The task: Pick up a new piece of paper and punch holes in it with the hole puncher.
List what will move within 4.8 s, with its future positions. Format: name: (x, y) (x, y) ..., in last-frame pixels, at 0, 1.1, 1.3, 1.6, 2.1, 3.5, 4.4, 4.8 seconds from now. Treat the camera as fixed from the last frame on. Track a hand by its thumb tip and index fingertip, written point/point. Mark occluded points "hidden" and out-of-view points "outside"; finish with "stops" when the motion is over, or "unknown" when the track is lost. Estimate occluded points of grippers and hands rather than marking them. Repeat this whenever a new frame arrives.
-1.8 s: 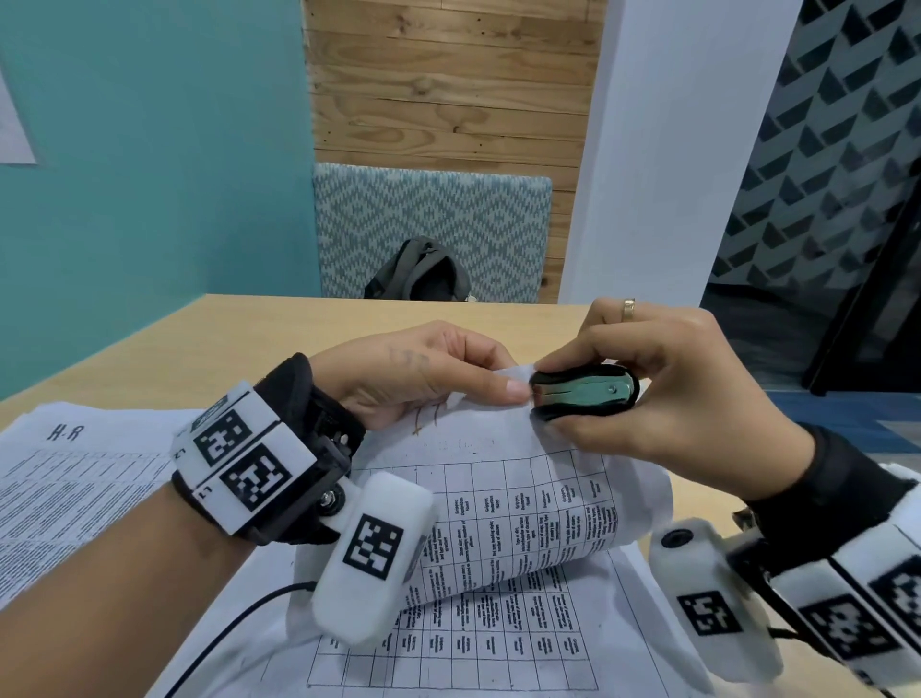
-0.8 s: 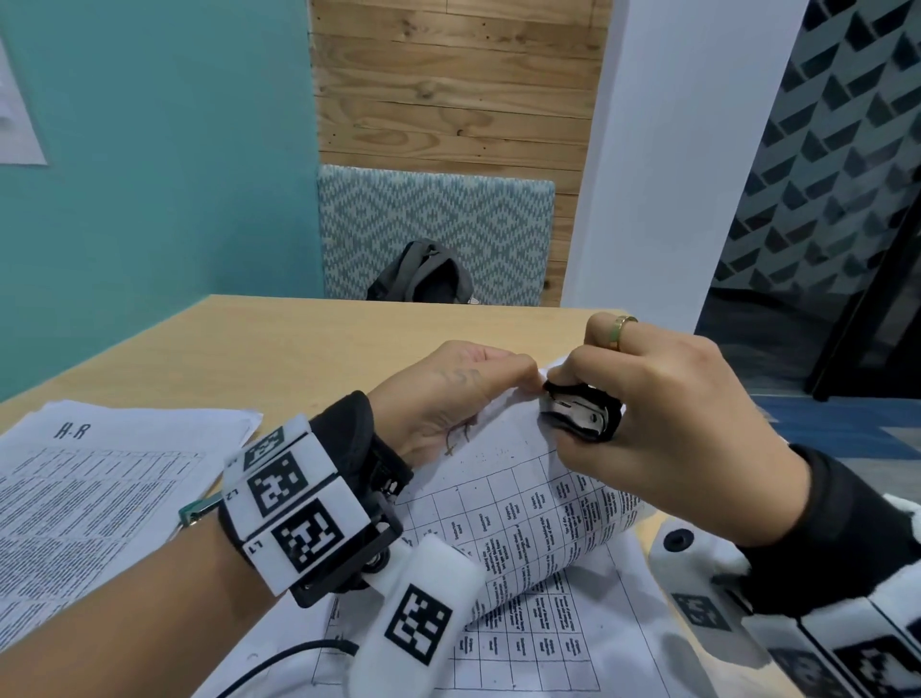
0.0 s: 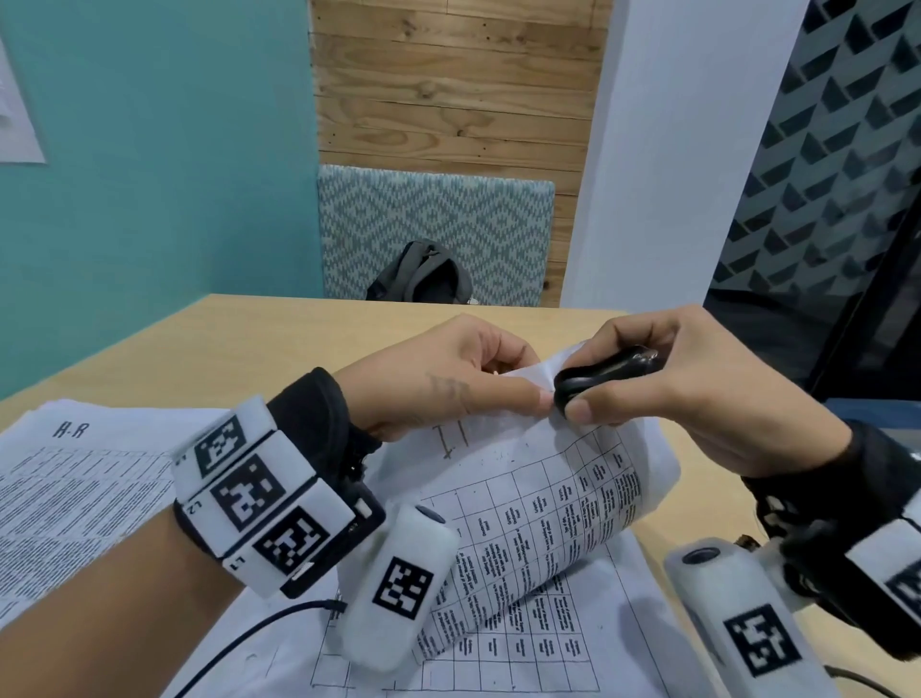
black staple remover: (604, 376) (607, 388) (620, 388) (600, 395) (582, 399) (586, 412) (593, 411) (611, 372)
printed paper marked IT: (511, 504) (498, 489) (488, 483) (484, 493) (487, 505) (498, 509) (499, 504) (501, 488)
left hand: (559, 409)/(552, 411) (539, 407)/(531, 419) (531, 393)/(513, 402) (507, 396)/(507, 409) (499, 415)/(538, 419) (542, 415)/(555, 414) (550, 418)/(560, 422) (558, 396)/(560, 405)
right hand: (578, 435)/(565, 391) (611, 385)/(605, 398) (590, 426)/(598, 407) (571, 438)/(554, 379) (566, 437)/(537, 379) (583, 432)/(556, 401) (564, 435)/(555, 413) (574, 422)/(567, 381)

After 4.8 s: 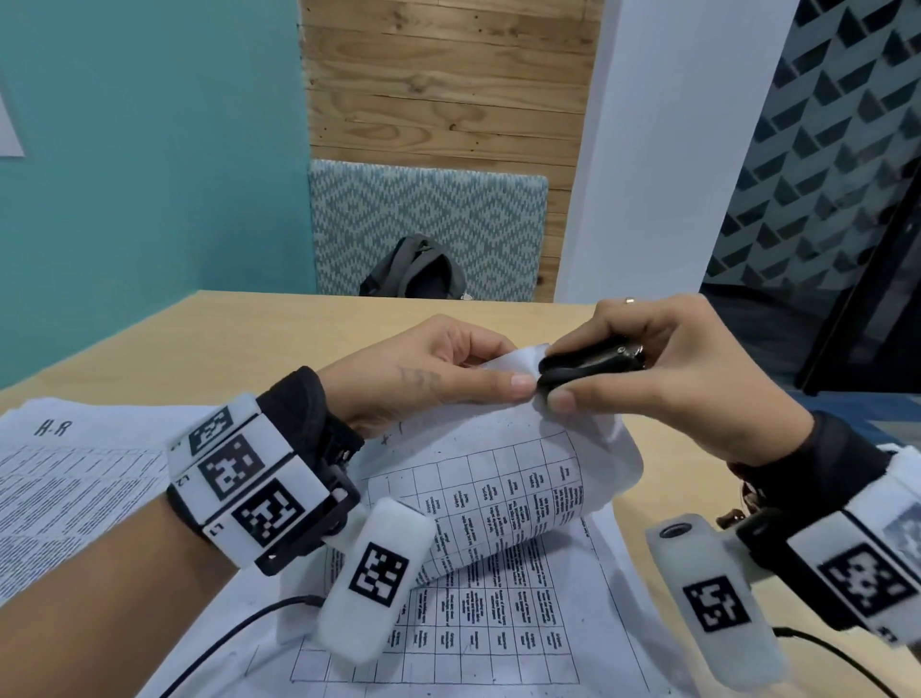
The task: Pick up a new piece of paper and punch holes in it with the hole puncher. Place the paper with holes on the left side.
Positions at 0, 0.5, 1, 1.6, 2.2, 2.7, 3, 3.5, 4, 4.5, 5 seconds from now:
black staple remover: (590, 366) (601, 351) (593, 392) (598, 371) (647, 301) (526, 519) (534, 524) (534, 525) (534, 527) (534, 529) (542, 509)
printed paper marked IT: (482, 482) (495, 481) (468, 481) (467, 457) (452, 327) (27, 91) outside outside stops
printed paper with table: (482, 612) (482, 612) (482, 612) (482, 612) (482, 612) (482, 612) (482, 612) (482, 612) (482, 612) (448, 539) (446, 531)
left hand: (538, 390)/(540, 399) (541, 381)/(514, 399) (494, 370)/(490, 369) (494, 354)/(453, 353) (380, 324)/(383, 306) outside outside outside (343, 396)/(346, 377) (381, 405)/(349, 391) (383, 350)/(386, 356)
right hand: (552, 415)/(547, 375) (614, 408)/(580, 352) (580, 448)/(551, 387) (611, 445)/(567, 375) (676, 332)/(618, 275) (516, 526)/(511, 520) (521, 547)/(518, 547) (519, 555)/(514, 548) (516, 554)/(511, 540) (512, 557)/(517, 536) (522, 532)/(522, 510)

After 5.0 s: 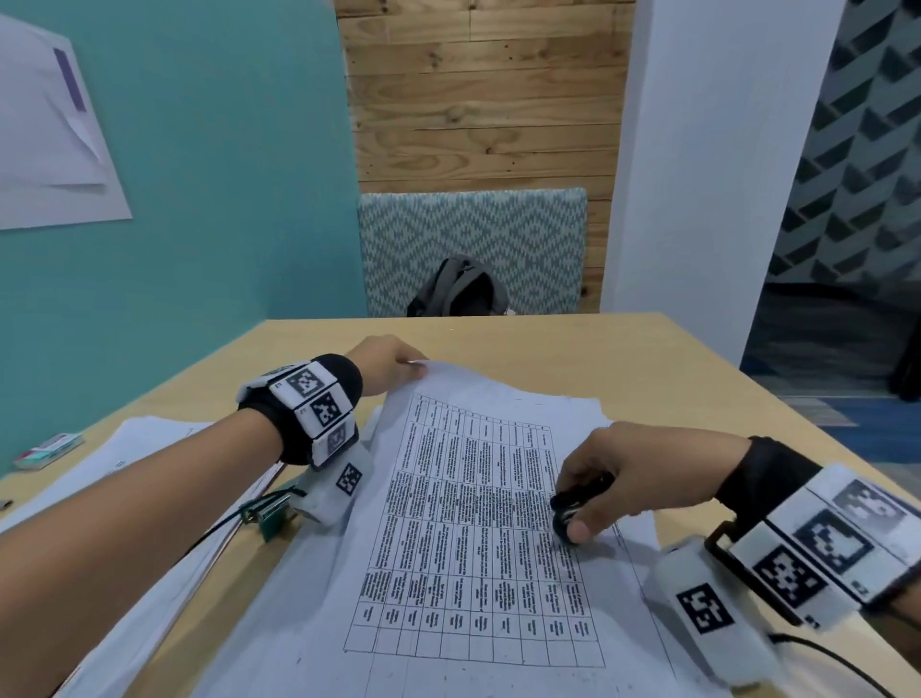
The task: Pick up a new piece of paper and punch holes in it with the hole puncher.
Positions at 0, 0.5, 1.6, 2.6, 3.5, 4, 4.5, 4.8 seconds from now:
black staple remover: (576, 511) (600, 356) (681, 371) (614, 448) (552, 431) (556, 428) stops
printed paper with table: (468, 511) (461, 472) (454, 356) (477, 459) (475, 477) stops
left hand: (424, 365)/(428, 371) (405, 322)/(412, 321) (385, 335)/(396, 336) (435, 378)/(432, 301) (532, 439)/(516, 443) (519, 428)/(520, 445) (513, 426)/(525, 442) (513, 422)/(521, 439)
right hand: (556, 532)/(557, 512) (617, 367)/(589, 353) (704, 424)/(646, 331) (631, 475)/(587, 450) (540, 482)/(517, 417) (536, 470)/(515, 403) (536, 465)/(515, 405) (539, 463)/(517, 405)

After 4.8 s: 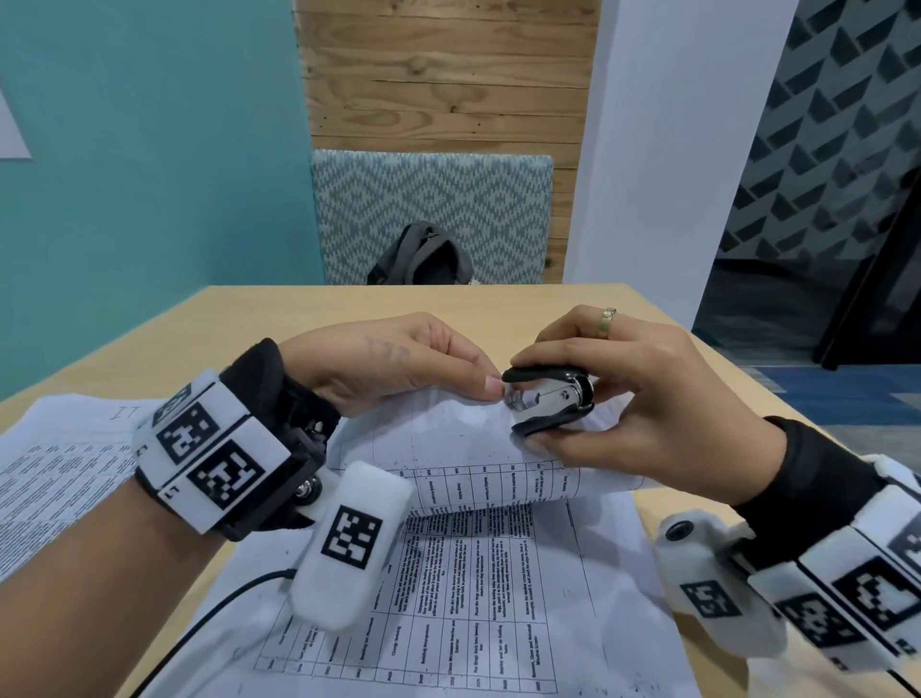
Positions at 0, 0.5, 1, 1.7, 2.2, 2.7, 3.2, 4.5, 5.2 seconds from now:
black staple remover: (548, 399) (545, 406) (545, 412) (540, 410) (578, 359) (579, 364) (578, 372) (560, 414) (581, 370)
printed paper with table: (468, 461) (471, 471) (479, 474) (475, 477) (479, 459) (476, 458) (471, 456) (483, 473) (494, 469)
left hand: (499, 396)/(506, 414) (504, 402)/(507, 414) (501, 406)/(511, 419) (507, 424)/(513, 425) (503, 387)/(512, 392) (521, 380)/(514, 395) (501, 383)/(513, 402) (522, 402)/(530, 426) (526, 396)/(539, 402)
right hand: (527, 440)/(503, 377) (521, 449)/(498, 382) (521, 438)/(509, 395) (514, 436)/(507, 403) (552, 408)/(531, 354) (551, 403)/(537, 350) (552, 413)/(533, 347) (538, 433)/(529, 403) (549, 419)/(529, 365)

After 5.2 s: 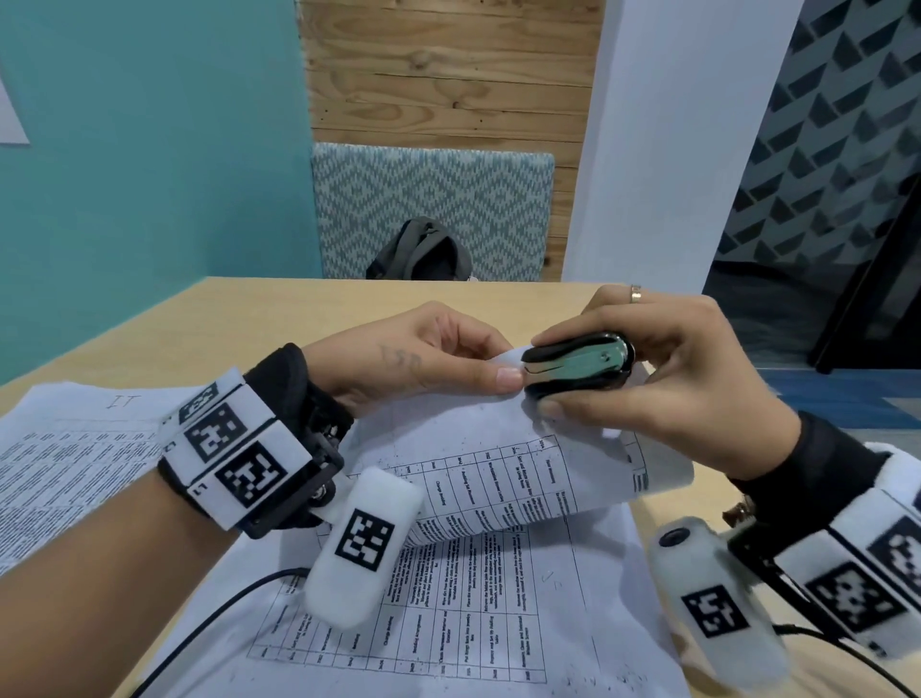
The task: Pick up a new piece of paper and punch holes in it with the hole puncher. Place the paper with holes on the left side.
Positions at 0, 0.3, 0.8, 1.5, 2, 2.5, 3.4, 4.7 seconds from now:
black staple remover: (577, 364) (586, 353) (616, 335) (664, 378) (704, 338) (613, 454) (596, 519) (616, 452)
printed paper with table: (489, 461) (497, 461) (485, 444) (499, 418) (507, 320) (217, 1) outside outside
printed paper marked H.R: (453, 590) (453, 590) (453, 590) (453, 590) (453, 590) (453, 590) (453, 590) (461, 497)
left hand: (522, 389)/(535, 396) (522, 383)/(538, 393) (506, 372)/(484, 388) (510, 364)/(422, 352) (423, 322)/(423, 298) outside (117, 365)/(91, 334) (418, 327)/(386, 328)
right hand: (545, 412)/(526, 358) (570, 405)/(544, 341) (582, 409)/(572, 346) (655, 441)/(614, 384) (720, 391)/(655, 313) (632, 507)/(570, 453) (604, 582)/(569, 544) (587, 466)/(590, 455)

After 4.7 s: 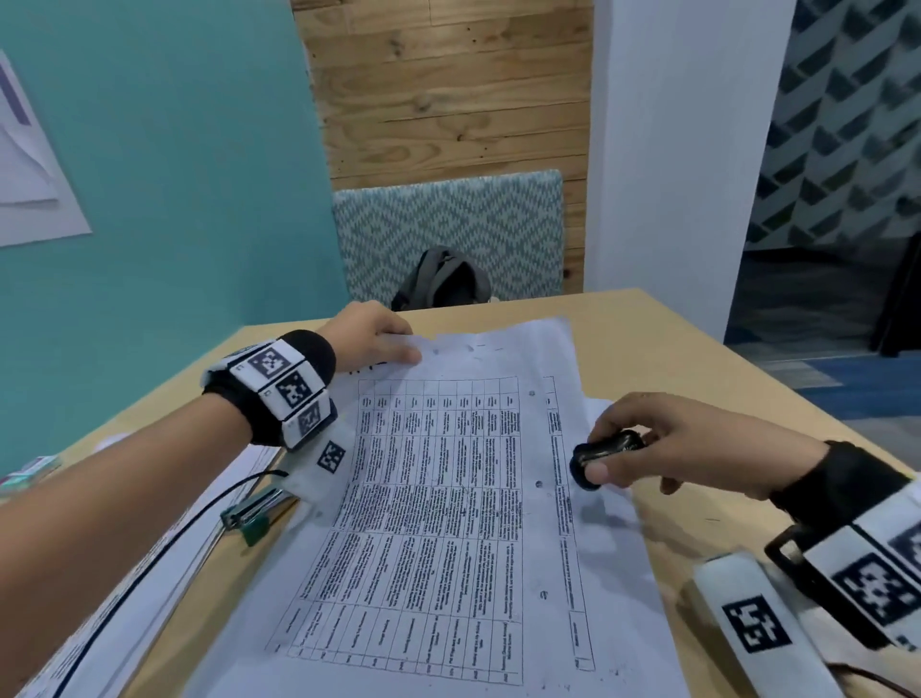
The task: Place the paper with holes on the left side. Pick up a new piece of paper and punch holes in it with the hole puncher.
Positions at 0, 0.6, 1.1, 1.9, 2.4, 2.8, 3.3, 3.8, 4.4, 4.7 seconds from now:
black staple remover: (606, 456) (549, 316) (566, 171) (609, 353) (606, 383) (593, 398) (588, 460) (569, 472) (531, 380) (502, 378)
printed paper marked H.R: (439, 504) (427, 452) (385, 305) (424, 327) (428, 369) (432, 388) (460, 456) (428, 460) (433, 467) (436, 473)
left hand: (421, 354)/(391, 358) (380, 339)/(385, 316) (364, 266)/(367, 240) (323, 305)/(369, 303) (336, 321)/(377, 344) (405, 341)/(427, 302) (460, 482)/(476, 467) (382, 445)/(415, 437) (453, 406)/(440, 422) (469, 402)/(470, 407)
right hand: (577, 472)/(584, 461) (573, 319)/(537, 314) (605, 166)/(569, 147) (638, 397)/(573, 322) (641, 441)/(573, 363) (624, 433)/(555, 377) (617, 527)/(551, 433) (574, 524)/(537, 462) (504, 423)/(502, 359) (484, 423)/(464, 360)

